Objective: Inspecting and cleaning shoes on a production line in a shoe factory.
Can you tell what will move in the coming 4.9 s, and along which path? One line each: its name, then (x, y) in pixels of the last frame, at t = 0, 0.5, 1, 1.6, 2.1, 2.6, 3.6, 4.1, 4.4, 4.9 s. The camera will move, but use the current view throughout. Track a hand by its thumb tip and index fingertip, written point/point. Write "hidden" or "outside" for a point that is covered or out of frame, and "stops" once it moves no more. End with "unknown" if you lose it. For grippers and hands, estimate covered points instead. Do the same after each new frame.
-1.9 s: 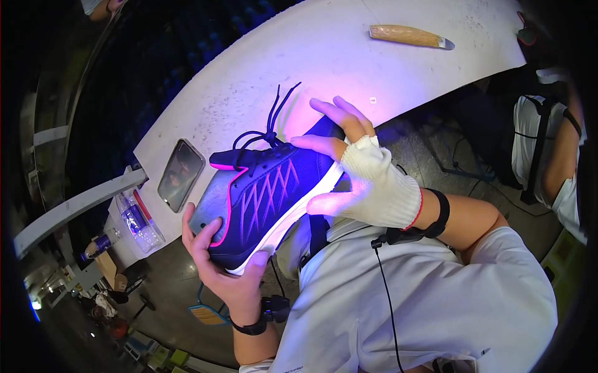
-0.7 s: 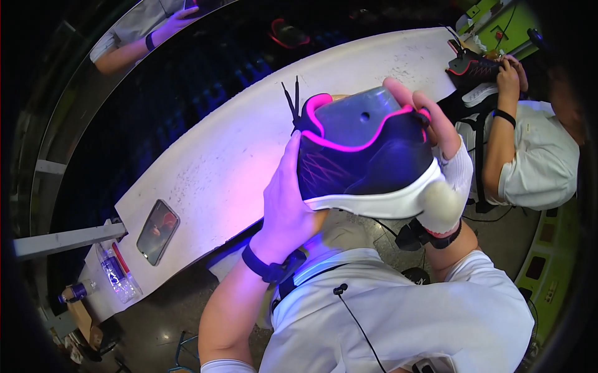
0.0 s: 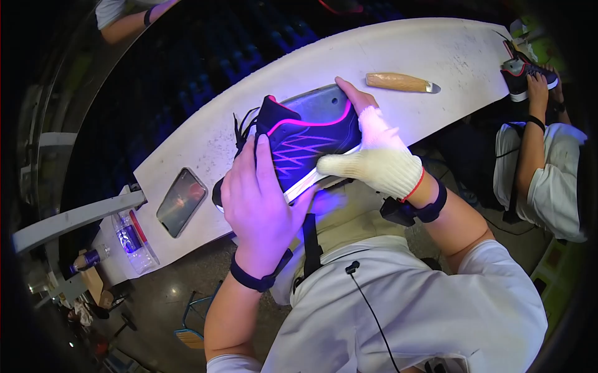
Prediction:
black and pink shoe upper on a last: (341, 6) (341, 6) (341, 6) (341, 6) (341, 6) (341, 6) (341, 6) (322, 7) (315, 17) (276, 149)
left hand: (310, 181)/(261, 136) (296, 177)/(262, 136) (295, 173)/(260, 130) (297, 173)/(264, 137) (323, 185)/(267, 140) (301, 177)/(252, 138) (274, 171)/(251, 152) (277, 174)/(256, 158) (272, 169)/(249, 153) (242, 236)/(193, 179)
right hand: (327, 164)/(342, 80) (322, 182)/(311, 178) (337, 166)/(331, 151) (332, 161)/(343, 78) (340, 165)/(350, 85) (351, 165)/(350, 88) unknown

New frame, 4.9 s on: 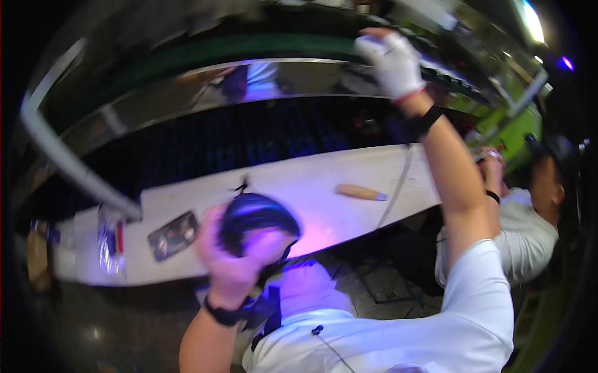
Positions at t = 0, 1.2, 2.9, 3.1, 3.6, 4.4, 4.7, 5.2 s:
black and pink shoe upper on a last: (259, 227) (281, 230) (254, 265) (242, 272) (239, 277) (225, 272) stops
white shoe sole: (368, 47) (339, 259) (279, 299) (260, 305) (255, 310) (237, 295) (236, 291) (241, 292)
left hand: (270, 231)/(247, 198) (291, 251)/(264, 250) (220, 311)/(223, 288) (242, 333)/(215, 289) (262, 344)/(222, 295) (212, 324)/(189, 280) (227, 312)/(191, 259) (236, 304)/(198, 262)
right hand: (364, 54)/(367, 45) (350, 269)/(362, 236) (272, 301)/(282, 275) (265, 298)/(265, 282) (263, 296)/(264, 289) (249, 284)/(252, 265) (250, 287)/(252, 274) (250, 283)/(255, 274)

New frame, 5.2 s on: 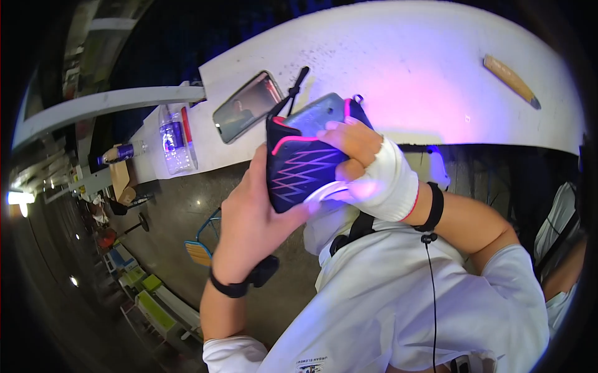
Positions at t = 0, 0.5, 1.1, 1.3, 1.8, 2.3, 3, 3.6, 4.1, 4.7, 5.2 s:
black and pink shoe upper on a last: (306, 159) (324, 194) (322, 185) (333, 184) (432, 138) (463, 145) (448, 113) (433, 105) (397, 101) (352, 59) (430, 65)
white shoe sole: (325, 193) (334, 269) (341, 262) (368, 277) (445, 198) (474, 203) (458, 148) (446, 143) (479, 99) (421, 54) (476, 70)
left hand: (313, 211)/(269, 147) (286, 297)/(283, 226) (296, 291)/(292, 228) (295, 287)/(338, 237) (413, 195)/(405, 154) (465, 200)/(444, 183) (406, 149)/(408, 126) (404, 146)/(403, 121) (419, 165)/(389, 6) (394, 102)/(338, 28) (464, 125)/(398, 20)
right hand: (342, 176)/(351, 167) (355, 257)/(344, 260) (345, 258)/(320, 277) (369, 262)/(355, 277) (521, 279)/(516, 143) (512, 242)/(525, 158) (524, 144)/(499, 126) (473, 166)/(488, 129) (528, 90)/(427, 6) outside outside

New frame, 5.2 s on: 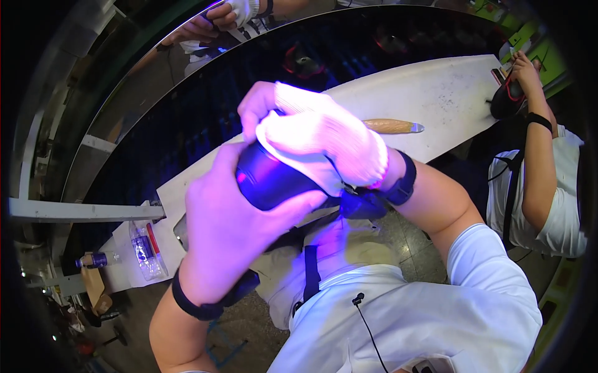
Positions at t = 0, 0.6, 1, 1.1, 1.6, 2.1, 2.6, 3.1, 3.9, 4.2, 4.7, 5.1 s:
black and pink shoe upper on a last: (276, 179) (361, 245) (275, 253) (271, 252) (279, 241) (278, 237) hidden hidden hidden hidden hidden hidden
white shoe sole: (304, 166) (392, 241) (300, 274) (292, 269) (302, 256) (305, 252) hidden hidden hidden hidden hidden hidden
black and pink shoe upper on a last: (304, 63) (304, 63) (304, 63) (304, 63) (304, 63) (304, 63) (304, 63) (304, 63) (272, 127) (249, 210) (284, 192) (274, 209)
white shoe sole: hidden hidden hidden hidden hidden hidden outside outside outside outside (387, 60) (329, 236)
left hand: (312, 198)/(263, 154) (359, 253)/(345, 206) (294, 306)/(248, 267) (270, 292)/(236, 271) (262, 281)/(224, 260) (267, 272)/(231, 256) (315, 301)/(272, 282) (276, 285)/(248, 262) (205, 170)/(221, 148) (257, 221)/(225, 191) (292, 217)/(248, 185) (292, 227)/(239, 221)
right hand: (263, 147)/(254, 137) (384, 290)/(350, 210) (301, 283)/(295, 210) (307, 268)/(301, 207) (316, 254)/(318, 197) (331, 240)/(310, 204) outside outside (304, 93)/(280, 109) outside (527, 91)/(522, 44) (411, 225)/(391, 174)

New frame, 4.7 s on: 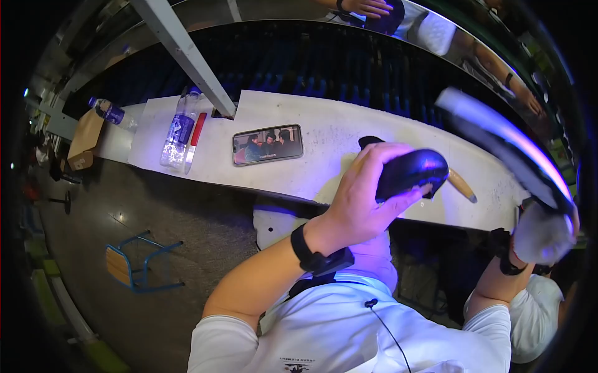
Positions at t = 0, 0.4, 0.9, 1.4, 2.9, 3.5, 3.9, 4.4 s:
black and pink shoe upper on a last: (409, 173) (428, 180) (434, 208) (412, 223) (329, 206) (314, 207) (310, 206) (398, 214)
white shoe sole: (509, 145) (455, 220) (437, 249) (421, 270) (353, 239) (328, 236) (325, 231) (429, 255)
left hand: (412, 195)/(402, 148) (418, 201)/(398, 167) (394, 262)/(377, 247) (382, 292)/(355, 262) (300, 272)/(289, 228) (300, 265)/(279, 192) (299, 248)/(274, 192) (349, 256)/(368, 207)
right hand: (562, 210)/(572, 187) (492, 241)/(485, 208) (413, 267)/(433, 243) (397, 289)/(426, 265) (341, 242)/(364, 221) (336, 225)/(339, 212) (327, 230)/(335, 224) (394, 254)/(421, 221)

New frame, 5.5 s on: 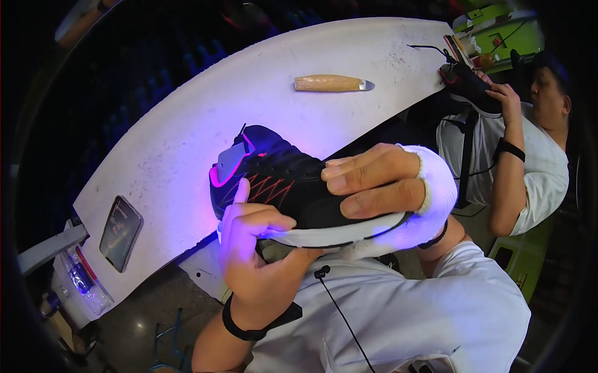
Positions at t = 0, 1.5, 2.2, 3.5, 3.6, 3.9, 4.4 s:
black and pink shoe upper on a last: (285, 186) (135, 208) (248, 186) (209, 252) (207, 249) (208, 250) (231, 252)
white shoe sole: (313, 238) (209, 141) (277, 134) (240, 264) (240, 260) (241, 267) (290, 273)
left hand: (324, 237)/(291, 228) (175, 229)/(120, 156) (288, 217)/(196, 130) (219, 297)/(170, 284) (214, 295)/(163, 283) (220, 294)/(167, 284) (273, 327)/(195, 337)
right hand: (349, 243)/(348, 205) (175, 27)/(130, 57) (297, 110)/(188, 102) (258, 252)/(238, 190) (257, 257)/(235, 198) (264, 252)/(242, 200) (315, 172)/(305, 126)

